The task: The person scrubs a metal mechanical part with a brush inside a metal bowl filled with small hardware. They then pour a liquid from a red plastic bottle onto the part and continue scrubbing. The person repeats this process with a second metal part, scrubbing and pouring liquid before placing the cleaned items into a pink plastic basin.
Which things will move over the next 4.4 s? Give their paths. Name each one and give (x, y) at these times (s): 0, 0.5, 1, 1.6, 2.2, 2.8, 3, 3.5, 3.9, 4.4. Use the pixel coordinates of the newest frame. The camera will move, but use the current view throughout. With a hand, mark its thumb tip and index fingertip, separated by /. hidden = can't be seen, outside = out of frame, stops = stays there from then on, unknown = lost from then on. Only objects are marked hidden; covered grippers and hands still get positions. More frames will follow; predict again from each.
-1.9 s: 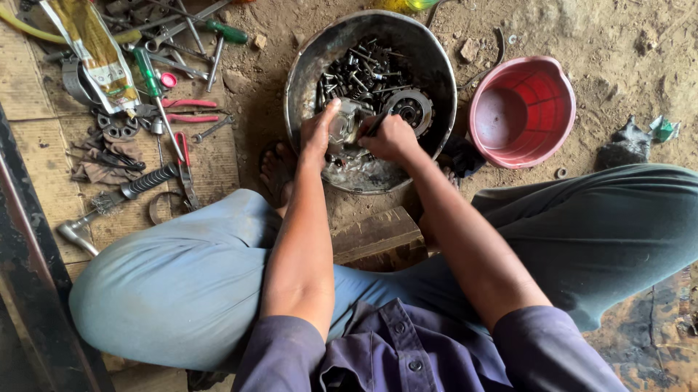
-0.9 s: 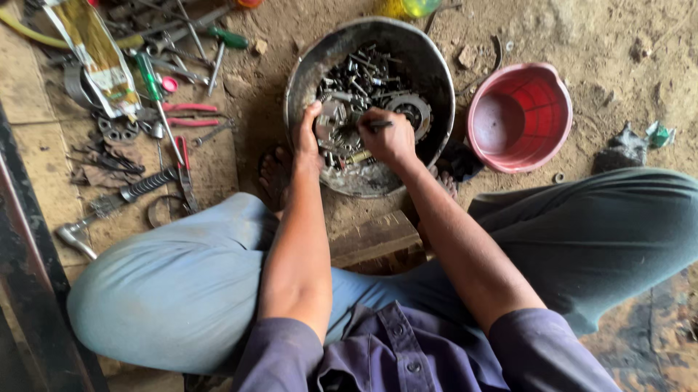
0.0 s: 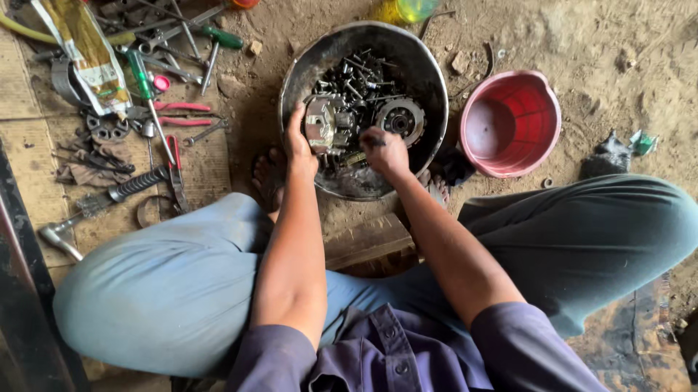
round metal clutch basket with gear: (325, 123) (337, 122) (336, 126) (333, 123) (336, 116) (336, 118) stops
black-handled brush: (371, 142) (378, 121) (365, 133) (373, 131) (376, 122) (381, 124) (377, 137) (375, 127) (365, 132) (374, 132)
left hand: (298, 104)/(311, 102) (317, 108)/(322, 103) (325, 105)/(326, 104) (319, 98)/(319, 109) (330, 102)/(325, 109) (336, 120)/(328, 106) (334, 104)/(330, 108) (335, 104)/(328, 111) (333, 106)/(334, 113) (325, 100)/(327, 114)
right hand: (363, 142)/(364, 138) (361, 127)/(360, 125) (353, 131)/(353, 125) (370, 131)/(369, 127) (358, 127)/(359, 124) (373, 117)/(377, 120) (372, 134)/(368, 131) (362, 124)/(362, 118) (358, 128)/(354, 117) (371, 129)/(367, 131)

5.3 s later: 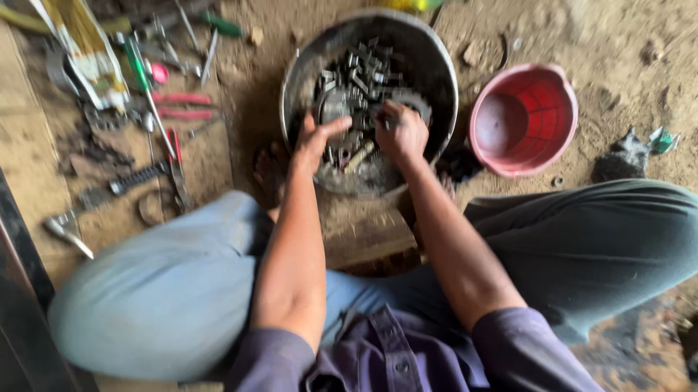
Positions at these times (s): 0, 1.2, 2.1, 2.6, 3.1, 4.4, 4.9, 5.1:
black-handled brush: (382, 120) (384, 119) (370, 137) (376, 129) (379, 128) (374, 123) (364, 154) (389, 111)
left hand: (347, 122)/(327, 102) (352, 114)/(339, 112) (349, 104)/(332, 119) (347, 115)/(342, 111) (346, 104)/(336, 115) (349, 104)/(330, 115) (335, 98)/(330, 105) (346, 99)/(317, 110)
right hand: (373, 126)/(370, 120) (371, 125)/(373, 122) (363, 129)/(362, 125) (367, 130)/(363, 131) (372, 131)/(371, 134) (364, 120)/(363, 119) (363, 148)/(361, 151) (371, 121)/(372, 119)

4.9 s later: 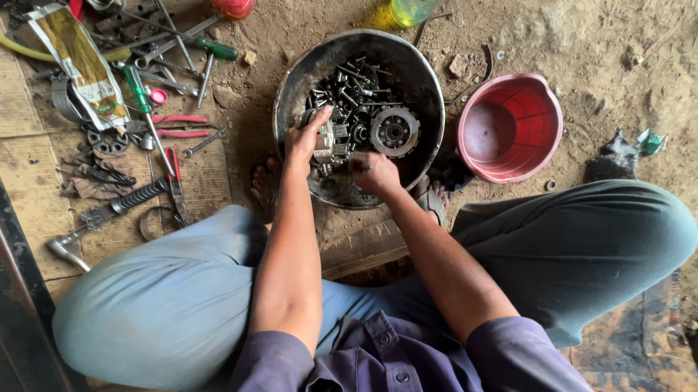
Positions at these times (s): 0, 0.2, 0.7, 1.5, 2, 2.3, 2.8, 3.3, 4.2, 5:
round metal clutch basket with gear: (326, 135) (335, 138) (332, 140) (327, 142) (325, 137) (323, 142) (321, 124) (332, 120) (336, 140) (333, 139)
black-handled brush: (359, 166) (380, 123) (368, 129) (364, 128) (359, 133) (347, 142) (388, 114) (369, 141) (384, 140) (339, 123)
left hand: (327, 113)/(323, 120) (338, 114)/(311, 125) (339, 120)/(328, 128) (316, 123)/(321, 119) (309, 121)/(316, 125) (314, 128)/(317, 131) (307, 117)/(307, 117) (335, 137)/(323, 113) (340, 148)/(310, 114) (296, 119)/(318, 112)
right hand: (357, 160)/(356, 163) (363, 134)/(364, 132) (351, 136)/(354, 133) (344, 136)/(343, 134) (337, 138)/(338, 135) (335, 149)/(333, 145) (370, 128)/(371, 123) (364, 150)/(360, 145) (374, 145)/(370, 143) (320, 144)/(321, 136)

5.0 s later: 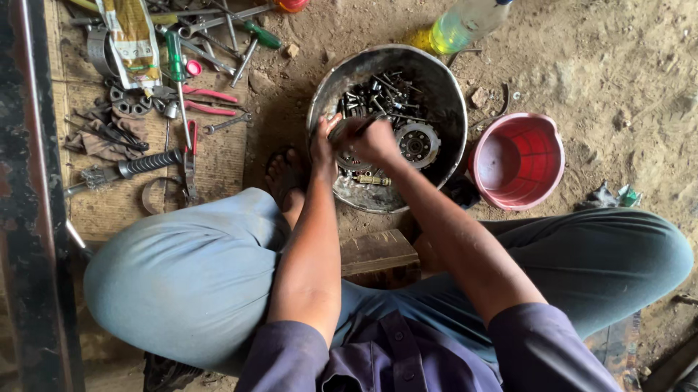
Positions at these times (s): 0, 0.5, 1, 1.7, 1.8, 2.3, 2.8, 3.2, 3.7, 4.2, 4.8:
black-handled brush: (364, 126) (370, 151) (413, 141) (412, 116) (401, 116) (402, 157) (402, 159) (421, 128) (375, 114) (405, 118) (389, 168)
left hand: (319, 117)/(339, 115) (322, 113)/(344, 111) (338, 119)/(352, 117) (370, 163)/(342, 116) (375, 161)/(347, 113) (372, 161)/(341, 109) (370, 161)/(343, 112) (373, 161)/(334, 114) (364, 156)/(342, 117) (351, 139)/(340, 116) (347, 138)/(342, 112)
right hand: (343, 143)/(345, 136) (354, 162)/(355, 160) (387, 146)/(387, 143) (391, 123)/(388, 123) (379, 129)/(378, 124) (389, 155)/(391, 153) (390, 161)/(390, 159) (393, 128)/(394, 124) (356, 127)/(356, 119) (385, 126)/(379, 125) (371, 172)/(367, 170)

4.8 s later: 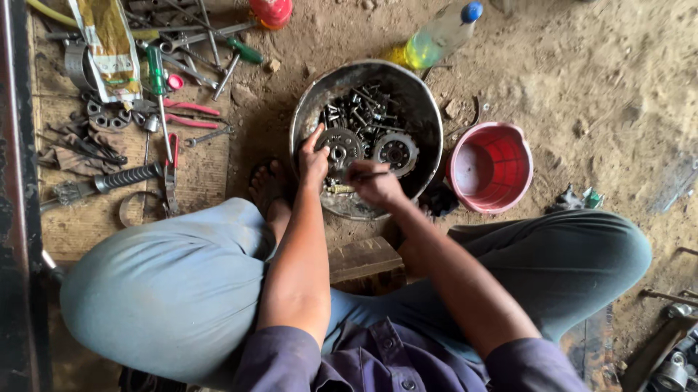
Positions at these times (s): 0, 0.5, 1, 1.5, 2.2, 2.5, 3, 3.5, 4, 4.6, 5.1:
round metal clutch basket with gear: (339, 154) (343, 152) (317, 124) (326, 133) (334, 145) (335, 140) (336, 144) (343, 154) (348, 136) (364, 154) (367, 154)
black-handled brush: (370, 175) (405, 154) (375, 163) (391, 150) (372, 134) (418, 111) (369, 119) (369, 119) (369, 119) hidden hidden
plastic bottle with red label: (270, 11) (270, 11) (270, 11) (270, 11) (270, 11) (270, 11) (270, 11) outside (338, 14) (516, 118) (488, 116)
left hand: (329, 149)/(323, 124) (343, 175)/(341, 118) (280, 119)/(299, 100) (292, 121)/(318, 111) (309, 122)/(335, 120) (308, 123)/(327, 120) (306, 131)/(320, 125) (322, 136)/(331, 128) (316, 121)/(335, 118) (340, 131)/(362, 136) (347, 126)/(366, 138)
right hand: (353, 180)/(349, 178) (389, 160)/(389, 157) (365, 164)/(369, 161) (372, 168)/(371, 161) (344, 140)/(345, 135) (382, 127)/(388, 125) (396, 105)/(416, 78) outside (330, 28)/outside (471, 138)/(508, 117) (440, 135)/(491, 112)

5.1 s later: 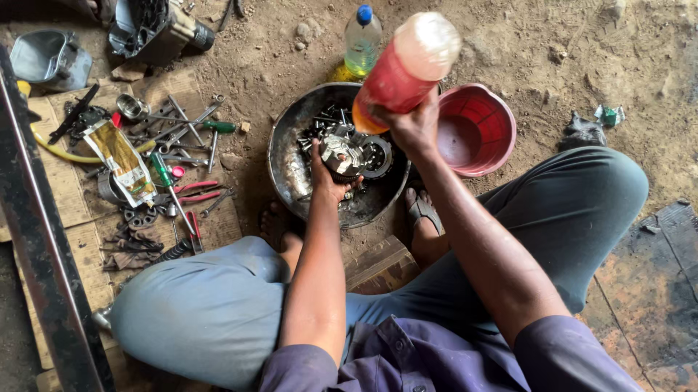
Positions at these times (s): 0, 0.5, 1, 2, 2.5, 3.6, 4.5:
plastic bottle with red label: (406, 74) (413, 67) (406, 67) (408, 66) (408, 62) stops
left hand: (312, 140)/(339, 145) (306, 139)/(332, 135) (312, 145)/(339, 139) (314, 134)/(332, 138) (309, 131)/(339, 130) (316, 128)/(336, 131) (321, 130)/(326, 129)
right hand: (369, 109)/(403, 69) (375, 104)/(405, 65) (372, 106)/(396, 66) (370, 103)/(399, 65) (369, 101)/(396, 64) (370, 102)/(399, 62) (366, 100)/(390, 57)

